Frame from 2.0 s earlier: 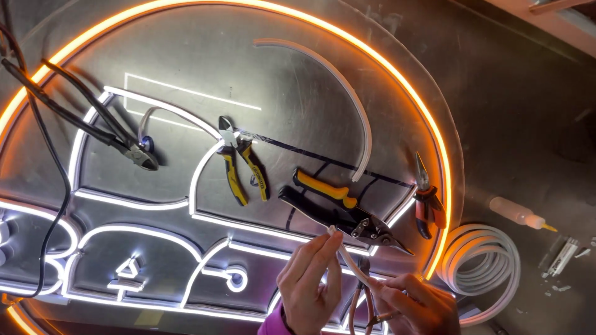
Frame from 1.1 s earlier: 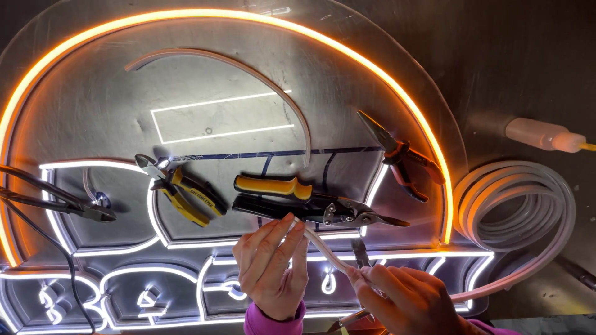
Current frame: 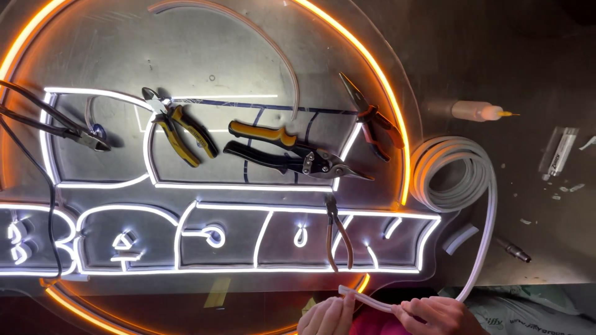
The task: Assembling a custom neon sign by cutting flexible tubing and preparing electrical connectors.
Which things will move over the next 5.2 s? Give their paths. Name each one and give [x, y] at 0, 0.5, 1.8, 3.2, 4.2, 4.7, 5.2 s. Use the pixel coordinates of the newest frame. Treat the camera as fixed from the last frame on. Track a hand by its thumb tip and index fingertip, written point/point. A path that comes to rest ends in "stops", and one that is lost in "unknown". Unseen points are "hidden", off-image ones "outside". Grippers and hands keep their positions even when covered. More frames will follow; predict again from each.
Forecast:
coil of white neon tubing: [453, 179] [463, 188] [464, 198] [454, 191] [449, 187] [456, 195] [461, 191]
metal craft knife: hidden outside [506, 312] [479, 312] [469, 294] [468, 295] [494, 310]
left hand: [354, 297]/[353, 294] [374, 277]/[381, 268] [469, 306]/[476, 305] [465, 302]/[472, 294] [461, 293]/[464, 288] [469, 302]/[473, 297] [461, 311]/[460, 297]
right hand: [403, 311]/[399, 312] [419, 307]/[425, 312] [499, 313]/[506, 290] [480, 315]/[474, 300] [474, 305]/[466, 290] [478, 312]/[471, 292] [492, 326]/[480, 305]

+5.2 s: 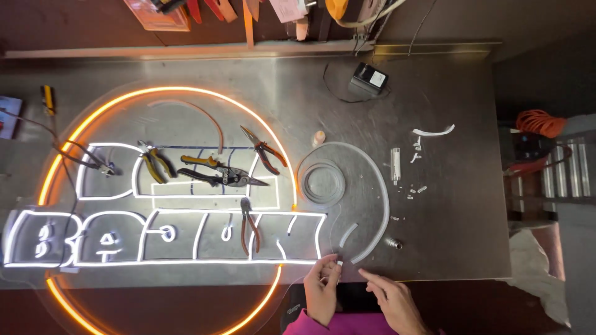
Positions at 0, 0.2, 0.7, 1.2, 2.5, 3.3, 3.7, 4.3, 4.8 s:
coil of white neon tubing: [328, 183] [328, 183] [328, 183] [328, 183] [328, 183] [328, 183] [328, 183] [320, 178] [310, 185]
metal craft knife: [370, 271] [374, 270] [383, 267] [352, 260] [332, 263] [337, 267] [354, 274] [366, 256] [316, 273]
short white tubing piece: [336, 267] [339, 265] [345, 249] [351, 233] stops
left hand: [339, 269]/[338, 258] [343, 273]/[345, 264] [364, 253]/[362, 246] [336, 252]/[338, 252] [312, 259]/[311, 263] [325, 260]/[325, 259] [336, 272]/[337, 267] [307, 286]/[308, 279] [297, 265]/[299, 261]
right hand: [374, 289]/[363, 271] [383, 284]/[376, 259] [392, 281]/[380, 264] [356, 266]/[349, 262] [335, 267]/[331, 263] [345, 273]/[339, 274] [350, 281]/[350, 288] [357, 258]/[362, 247] [302, 273]/[302, 265]

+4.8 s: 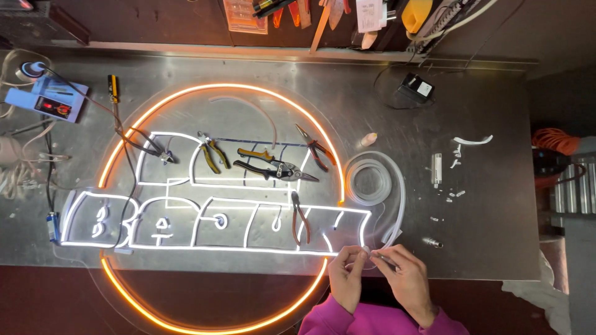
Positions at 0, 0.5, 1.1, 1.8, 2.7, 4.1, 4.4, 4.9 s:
coil of white neon tubing: [372, 182] [378, 184] [370, 179] [358, 172] [343, 153] [326, 153] [360, 168] [386, 183]
metal craft knife: [387, 262] [401, 257] [358, 237] [306, 211] [302, 194] [356, 204] [410, 233] [437, 256]
left hand: [365, 255]/[366, 251] [348, 248]/[356, 251] [319, 253]/[304, 230] [288, 229]/[273, 215] [286, 208]/[276, 206] [309, 216]/[299, 216] [360, 243]/[357, 239] [403, 278]/[398, 274]
right hand: [372, 262]/[372, 255] [379, 264]/[380, 253] [336, 250]/[338, 242] [290, 227]/[295, 220] [287, 202]/[287, 195] [336, 223]/[341, 218] [387, 246]/[390, 242] [417, 270]/[418, 265]

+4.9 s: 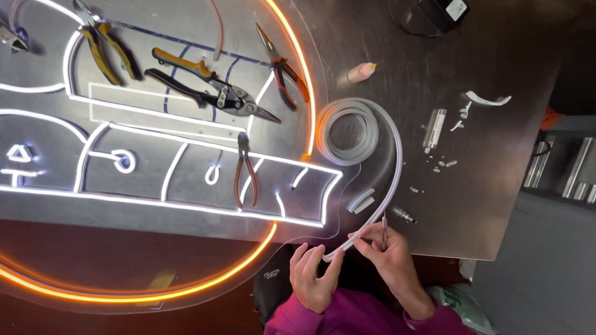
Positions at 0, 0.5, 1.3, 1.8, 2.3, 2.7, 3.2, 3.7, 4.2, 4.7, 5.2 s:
coil of white neon tubing: [352, 134] [344, 124] [350, 124] [349, 124] [350, 125] [352, 125] [351, 131] [351, 131] [347, 138] [359, 136] [359, 136]
metal craft knife: [385, 233] [360, 241] [359, 249] [360, 253] [359, 250] [357, 250] [356, 247] [356, 246] [359, 250] [361, 263] [364, 281]
short white tubing piece: hidden hidden hidden hidden hidden hidden hidden hidden hidden [333, 267] [320, 295]
left hand: [339, 251]/[334, 249] [337, 242]/[339, 236] [338, 241]/[339, 233] [339, 242]/[340, 235] [337, 241]/[338, 235] [339, 245]/[340, 235] [338, 246]/[339, 237] [339, 246]/[340, 237] [343, 254]/[344, 248] [336, 269]/[336, 261] [345, 295]/[342, 275]
right hand: [357, 244]/[360, 239] [362, 249]/[357, 231] [360, 255]/[350, 239] [361, 256]/[351, 242] [364, 257]/[350, 242] [363, 256]/[350, 243] [364, 255]/[350, 244] [364, 254]/[349, 242] [367, 261]/[353, 248] [368, 273]/[359, 258] [369, 298]/[361, 277]

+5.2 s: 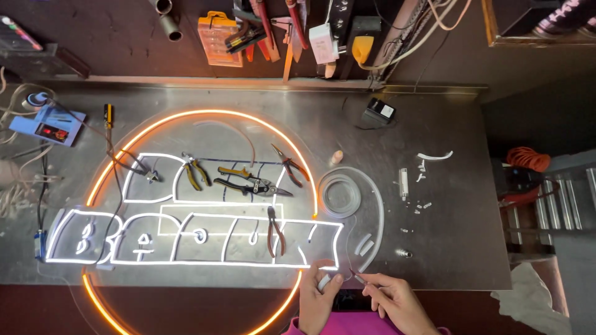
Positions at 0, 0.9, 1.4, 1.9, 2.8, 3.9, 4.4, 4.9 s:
metal craft knife: [361, 280] [365, 271] [354, 266] [351, 260] [346, 270] [344, 266] [336, 264] [333, 274]
short white tubing piece: [324, 282] [332, 269] [329, 264] [323, 258] [312, 263] [310, 270] [302, 272] [304, 278]
left hand: [340, 278]/[336, 265] [349, 261]/[350, 265] [339, 262]/[342, 259] [337, 254]/[339, 255] [328, 260]/[329, 263] [292, 275]/[294, 244] [280, 279]/[282, 252] [293, 283]/[292, 288]
right hand: [368, 291]/[360, 279] [359, 274]/[363, 267] [362, 273]/[356, 267] [358, 270]/[352, 266] [351, 271]/[344, 284] [326, 275]/[324, 268] [321, 276]/[319, 271] [314, 280]/[315, 279]

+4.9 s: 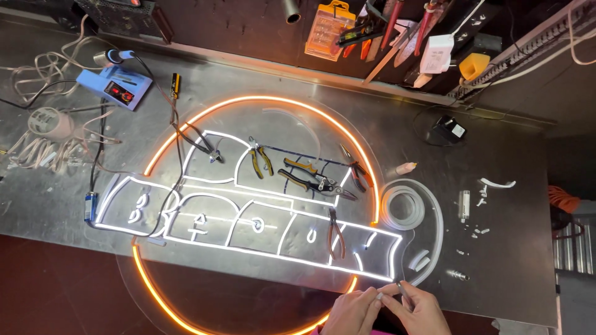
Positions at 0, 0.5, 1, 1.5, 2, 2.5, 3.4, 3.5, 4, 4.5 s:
metal craft knife: [405, 297] [405, 300] [405, 300] [399, 305] [401, 309] [402, 311] [405, 314] stops
short white tubing piece: [380, 297] [381, 299] [382, 300] [382, 292] [394, 301] [397, 303] [403, 307] stops
left hand: [378, 303]/[373, 308] [380, 305]/[374, 311] [381, 305]/[374, 310] [387, 295]/[390, 306] [397, 306]/[399, 309] [400, 309]/[401, 311] [406, 312]/[405, 308] [405, 312]/[405, 308] [406, 316]/[406, 319] [409, 314]/[406, 316]
right hand: [384, 300]/[383, 299] [385, 304]/[381, 300] [387, 305]/[383, 301] [407, 308]/[399, 310] [407, 317]/[408, 317] [407, 321]/[412, 319] [410, 323]/[421, 328] stops

